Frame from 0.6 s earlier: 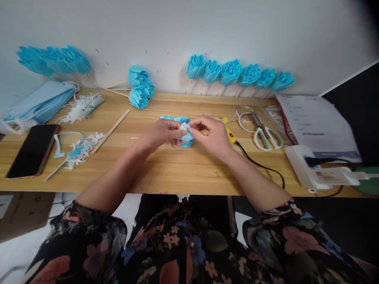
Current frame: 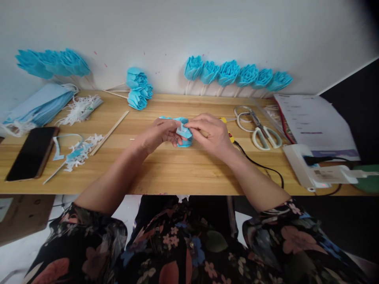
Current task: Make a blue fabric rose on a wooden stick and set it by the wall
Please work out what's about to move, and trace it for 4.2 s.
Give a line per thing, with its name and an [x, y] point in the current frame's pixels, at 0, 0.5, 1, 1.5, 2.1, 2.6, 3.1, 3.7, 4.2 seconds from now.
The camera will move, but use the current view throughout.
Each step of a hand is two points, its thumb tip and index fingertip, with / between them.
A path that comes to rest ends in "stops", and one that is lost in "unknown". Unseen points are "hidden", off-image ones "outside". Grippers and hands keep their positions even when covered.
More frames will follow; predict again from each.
folded blue fabric petal: [184, 131] [183, 125] [184, 125] [186, 130] [185, 124] [184, 126] [184, 127] [189, 123] [187, 125]
right hand: [191, 128]/[182, 130] [191, 130]/[186, 124] [191, 124]/[189, 121] [188, 130]/[187, 122] [195, 126]/[189, 117] [188, 128]/[190, 129] [188, 128]/[190, 129] [191, 126]/[190, 114] [191, 123]/[189, 112]

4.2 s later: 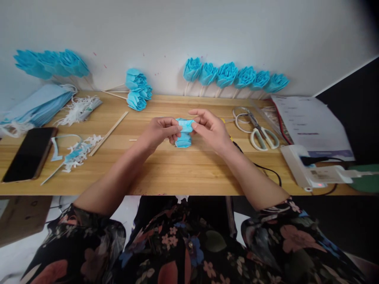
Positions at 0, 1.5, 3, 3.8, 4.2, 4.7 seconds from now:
folded blue fabric petal: [187, 125] [188, 131] [187, 122] [182, 124] [181, 118] [189, 125]
left hand: [185, 129]/[178, 134] [183, 132]/[179, 134] [182, 125]/[176, 129] [177, 125]/[171, 125] [177, 121]/[172, 123] [185, 127]/[178, 129]
right hand: [190, 124]/[188, 113] [192, 126]/[187, 116] [205, 119]/[199, 117] [200, 126]/[193, 125] [247, 115]/[242, 111] [196, 121]/[191, 122]

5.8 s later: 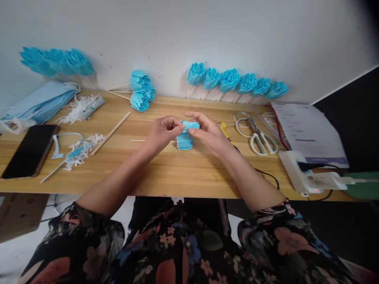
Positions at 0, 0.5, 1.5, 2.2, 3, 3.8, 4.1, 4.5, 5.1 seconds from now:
folded blue fabric petal: [190, 126] [189, 126] [190, 134] [191, 136] [189, 126] [203, 112] [206, 110] [203, 112] [190, 105]
strip of joined blue fabric petals: hidden hidden [184, 123] [184, 123] [184, 123] [184, 123] [184, 123] [173, 124] [192, 113]
left hand: [186, 129]/[181, 131] [183, 128]/[179, 130] [187, 134]/[182, 136] [189, 136]/[184, 138] [186, 127]/[179, 130] [172, 114]/[171, 117] [162, 116]/[161, 118] [164, 120]/[161, 124] [178, 94]/[175, 95]
right hand: [187, 130]/[185, 116] [191, 130]/[186, 116] [191, 130]/[188, 120] [189, 131]/[185, 121] [195, 124]/[197, 120] [209, 112]/[210, 106] [211, 109]/[213, 104] [208, 111]/[210, 105] [198, 105]/[198, 96]

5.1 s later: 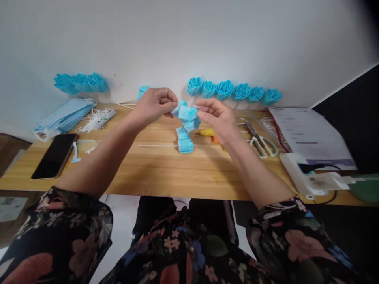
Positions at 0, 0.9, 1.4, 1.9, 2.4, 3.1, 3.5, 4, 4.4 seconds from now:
folded blue fabric petal: [188, 114] [196, 114] [187, 130] [189, 130] stops
strip of joined blue fabric petals: [187, 119] [181, 106] [179, 111] [182, 112] [183, 114] [182, 115] [182, 116] [184, 116] [182, 113]
left hand: [178, 105]/[175, 106] [184, 119]/[181, 129] [182, 124]/[179, 133] [185, 126]/[182, 135] [187, 125]/[184, 136] [182, 125]/[181, 134] [181, 126]/[181, 135] [183, 123]/[183, 135] [186, 126]/[183, 133]
right hand: [194, 113]/[195, 106] [203, 114]/[203, 110] [195, 128]/[194, 123] [197, 128]/[195, 127] [197, 127]/[194, 127] [197, 128]/[193, 126] [198, 127]/[194, 126] [198, 127]/[194, 126] [203, 116]/[196, 110]

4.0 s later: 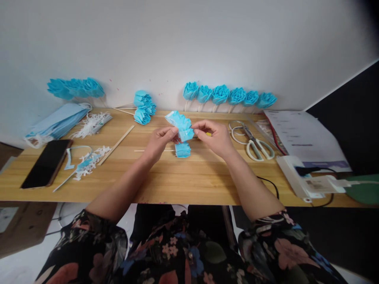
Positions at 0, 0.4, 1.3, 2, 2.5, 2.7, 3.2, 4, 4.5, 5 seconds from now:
strip of joined blue fabric petals: [179, 121] [177, 119] [186, 120] [181, 123] [181, 121] [178, 122] [180, 122] [186, 118] [179, 123] [186, 122]
left hand: [179, 128]/[180, 139] [182, 131]/[179, 137] [183, 130]/[181, 140] [187, 136]/[179, 140] [185, 136]/[178, 140] [184, 133]/[176, 138] [187, 136]/[178, 141] [185, 134]/[180, 142] [184, 130]/[176, 139] [183, 131]/[176, 139]
right hand: [194, 131]/[190, 130] [198, 121]/[192, 115] [187, 130]/[196, 136] [189, 128]/[186, 123] [192, 126]/[186, 119] [187, 131]/[184, 121] [185, 135]/[183, 120] [190, 131]/[188, 125] [188, 130]/[183, 125] [190, 131]/[187, 123]

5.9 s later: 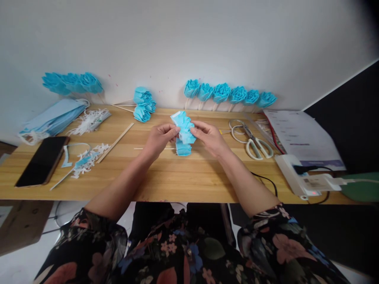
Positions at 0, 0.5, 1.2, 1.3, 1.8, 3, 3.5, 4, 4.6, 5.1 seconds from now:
right hand: [189, 129]/[185, 124] [189, 131]/[186, 123] [193, 125]/[188, 122] [193, 125]/[188, 122] [188, 134]/[184, 125] [188, 132]/[185, 127] [192, 129]/[187, 121] [188, 131]/[184, 126] [190, 132]/[184, 127] [195, 125]/[189, 121]

